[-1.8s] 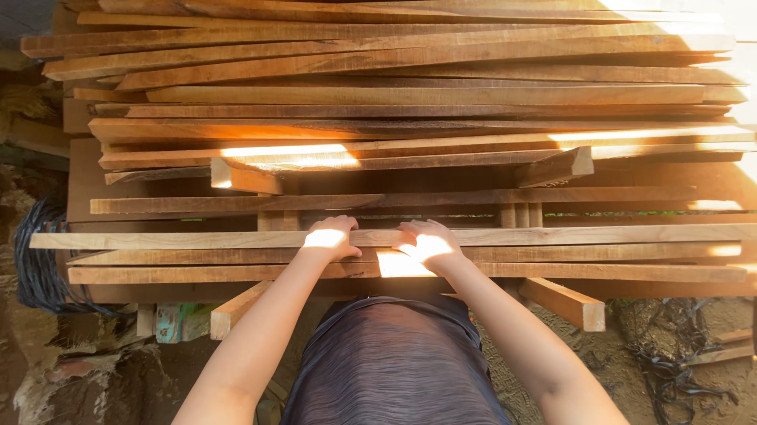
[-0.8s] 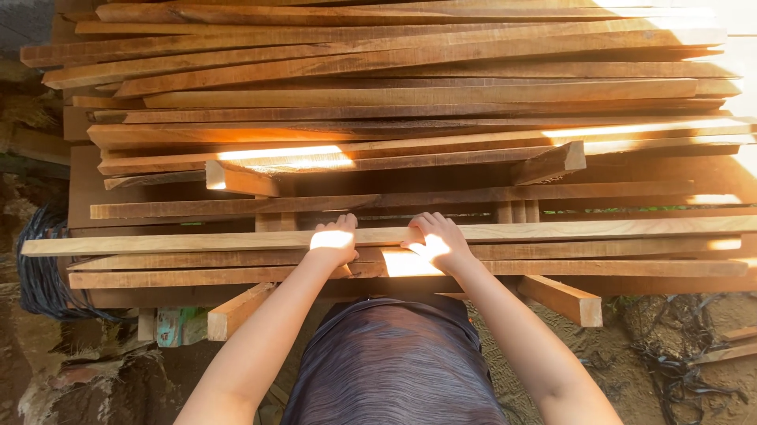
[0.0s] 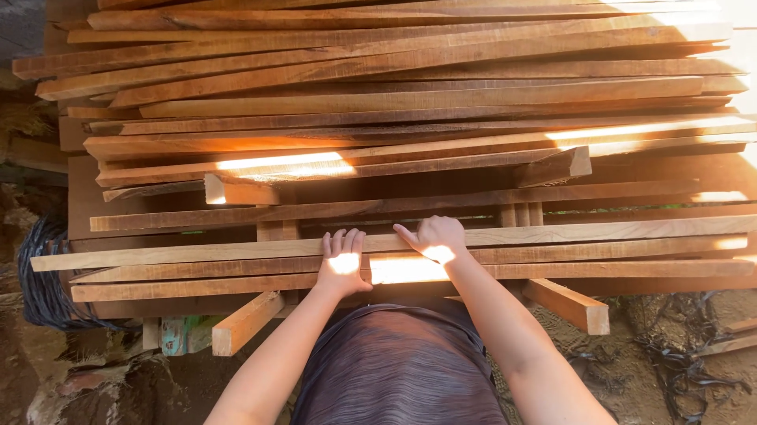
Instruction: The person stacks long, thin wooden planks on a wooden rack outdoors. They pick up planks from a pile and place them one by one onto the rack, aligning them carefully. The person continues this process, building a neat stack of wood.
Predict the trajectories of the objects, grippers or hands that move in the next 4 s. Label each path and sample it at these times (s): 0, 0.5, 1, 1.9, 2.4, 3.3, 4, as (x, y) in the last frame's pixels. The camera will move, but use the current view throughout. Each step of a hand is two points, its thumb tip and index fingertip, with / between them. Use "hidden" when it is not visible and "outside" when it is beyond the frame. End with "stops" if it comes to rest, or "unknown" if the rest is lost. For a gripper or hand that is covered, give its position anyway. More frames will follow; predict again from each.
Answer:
brown plank with dark patch: (420, 150) (420, 150) (420, 150) (420, 150) (411, 148) (393, 171) (391, 271)
left hand: (369, 291)/(360, 234) (369, 288)/(361, 231) (367, 287)/(361, 229) (358, 144)/(342, 121) (355, 141)/(343, 133) (330, 196)/(310, 188) (349, 296)/(345, 282)
right hand: (398, 228)/(428, 249) (398, 225)/(428, 244) (392, 223)/(424, 240) (431, 134)/(441, 112) (420, 144)/(439, 120) (422, 191)/(458, 170) (415, 295)/(423, 280)

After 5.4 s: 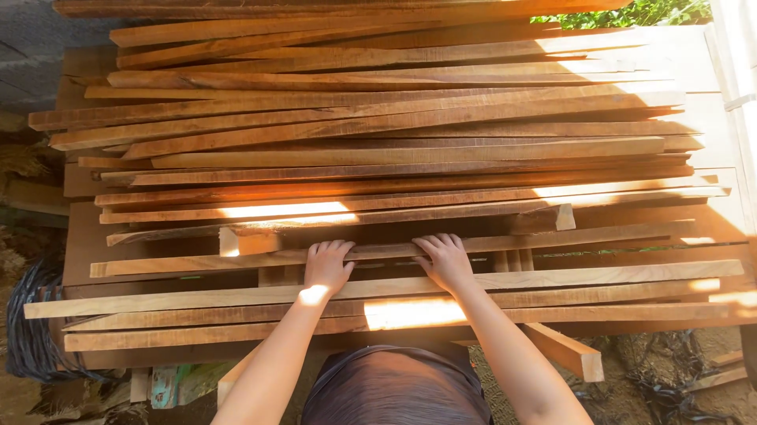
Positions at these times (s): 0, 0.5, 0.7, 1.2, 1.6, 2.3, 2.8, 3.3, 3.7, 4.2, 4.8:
thin bark-edged plank: (412, 214) (405, 211) (395, 205) (391, 204) (409, 214) stops
reddish plank with rough end: (408, 170) (408, 170) (408, 170) (408, 170) (408, 170) (398, 173) (408, 191) stops
yellowish plank with tapered end: (409, 155) (409, 155) (409, 155) (409, 155) (409, 155) (409, 155) (409, 155) (409, 153) (408, 166) (408, 189) (394, 326)
left hand: (352, 265)/(353, 245) (351, 225)/(342, 202) (348, 214)/(343, 198) (348, 220)/(344, 205) (349, 198)/(336, 175) (335, 183)/(327, 172) (333, 194)/(326, 190) (340, 171)/(329, 149) (332, 180)/(334, 160) (328, 202)/(326, 180) (338, 342)/(328, 324)
right hand: (418, 262)/(416, 241) (424, 209)/(424, 194) (427, 208)/(428, 191) (427, 210)/(427, 195) (431, 185)/(436, 163) (432, 175)/(434, 160) (430, 176)/(434, 161) (436, 159)/(435, 140) (447, 170)/(448, 154) (470, 195)/(467, 175) (437, 331)/(444, 324)

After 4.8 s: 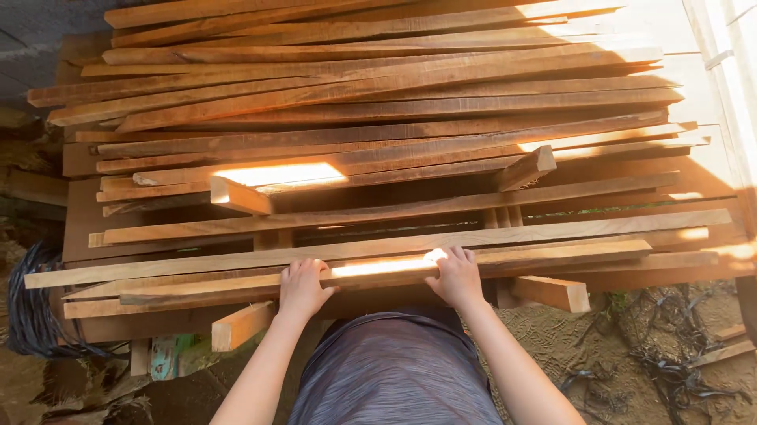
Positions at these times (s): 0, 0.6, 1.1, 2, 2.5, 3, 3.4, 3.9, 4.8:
yellowish plank with tapered end: (388, 272) (388, 276) (397, 275) (393, 274) (398, 272) (397, 276) (403, 276) (410, 274) (403, 272)
left hand: (334, 289)/(325, 273) (342, 296)/(342, 277) (361, 294)/(358, 269) (368, 300)/(361, 268) (367, 295)/(362, 261) (380, 299)/(363, 251) (377, 301)/(365, 253) (372, 294)/(368, 250) (375, 285)/(375, 269)
right hand: (429, 275)/(436, 268) (417, 289)/(427, 271) (419, 287)/(427, 272) (403, 288)/(413, 267) (410, 286)/(419, 265) (402, 290)/(415, 269) (397, 289)/(403, 268) (396, 284)/(410, 272) (381, 246)/(401, 237)

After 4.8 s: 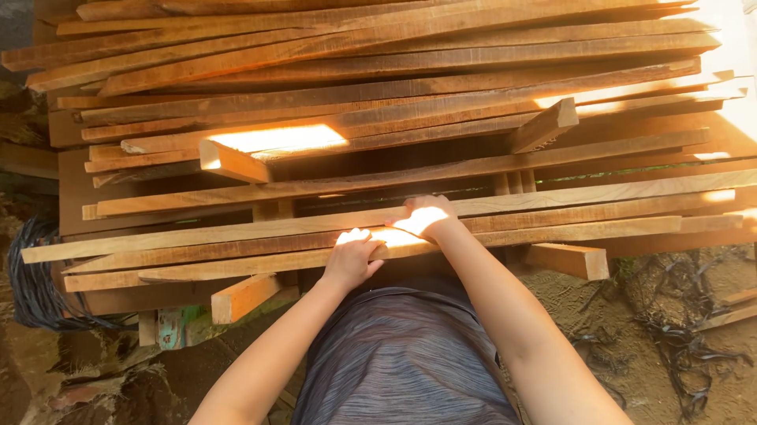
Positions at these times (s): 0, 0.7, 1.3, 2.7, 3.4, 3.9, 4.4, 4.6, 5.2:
brown plank with dark patch: (400, 178) (394, 167) (395, 177) (386, 192) (384, 229) (392, 232) (396, 236) (394, 234) (391, 232)
left hand: (380, 262)/(379, 245) (350, 192)/(346, 170) (346, 198)/(345, 176) (355, 210)/(345, 194) (367, 221)/(358, 225) (373, 224)/(360, 216) (386, 271)/(371, 222) (379, 265)/(371, 226) (376, 266)/(370, 231)
right hand: (386, 222)/(407, 212) (398, 183)/(403, 154) (413, 191)/(412, 169) (405, 198)/(428, 187) (417, 239)/(424, 224) (410, 243)/(420, 241) (409, 236)/(411, 220) (403, 243)/(407, 203) (394, 212)/(400, 217)

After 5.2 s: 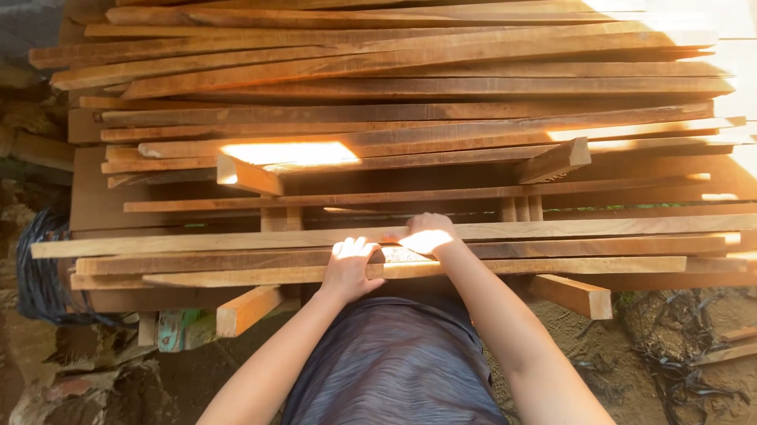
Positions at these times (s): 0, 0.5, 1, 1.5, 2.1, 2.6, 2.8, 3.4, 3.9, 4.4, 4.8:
thin reddish-brown plank: (414, 195) (414, 195) (414, 195) (414, 195) (414, 195) (414, 195) (414, 195) (414, 195) (414, 195) (414, 220) (405, 225)
left hand: (383, 285)/(379, 250) (389, 270)/(381, 249) (383, 273)/(376, 255) (389, 278)/(373, 228) (389, 278)/(374, 229) (393, 289)/(375, 228) (384, 283)/(379, 230) (381, 283)/(377, 230) (402, 255)/(379, 216) (374, 216)/(358, 227) (372, 235)/(355, 227)
right hand: (404, 234)/(409, 238) (413, 260)/(414, 228) (401, 271)/(417, 261) (401, 269)/(421, 262) (397, 268)/(408, 250) (404, 261)/(408, 242) (407, 256)/(409, 224) (407, 234)/(412, 238) (412, 215)/(416, 211) (410, 213)/(431, 224) (413, 226)/(429, 220)

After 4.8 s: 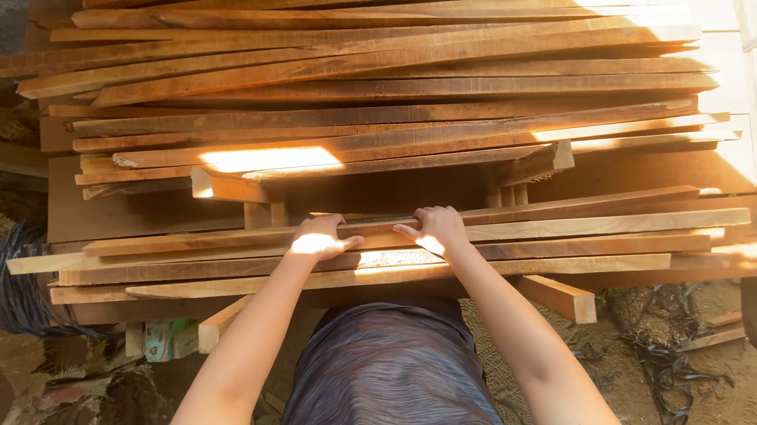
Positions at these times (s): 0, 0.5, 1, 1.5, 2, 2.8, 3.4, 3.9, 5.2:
thin reddish-brown plank: (393, 227) (402, 232) (391, 240) (397, 238) (394, 237) (396, 246) (393, 244) (399, 241) (402, 243)
left hand: (359, 238)/(343, 229) (367, 245)/(347, 236) (369, 262)/(348, 240) (370, 261)/(348, 230) (374, 271)/(350, 229) (374, 259)/(367, 234) (375, 259)/(362, 246) (391, 252)/(362, 249) (370, 288)/(369, 233)
right hand: (400, 228)/(417, 221) (408, 237)/(418, 220) (401, 253)/(408, 236) (383, 225)/(413, 240) (380, 219)/(412, 238) (412, 261)/(413, 232) (398, 260)/(404, 234) (408, 249)/(408, 230) (407, 236)/(430, 239)

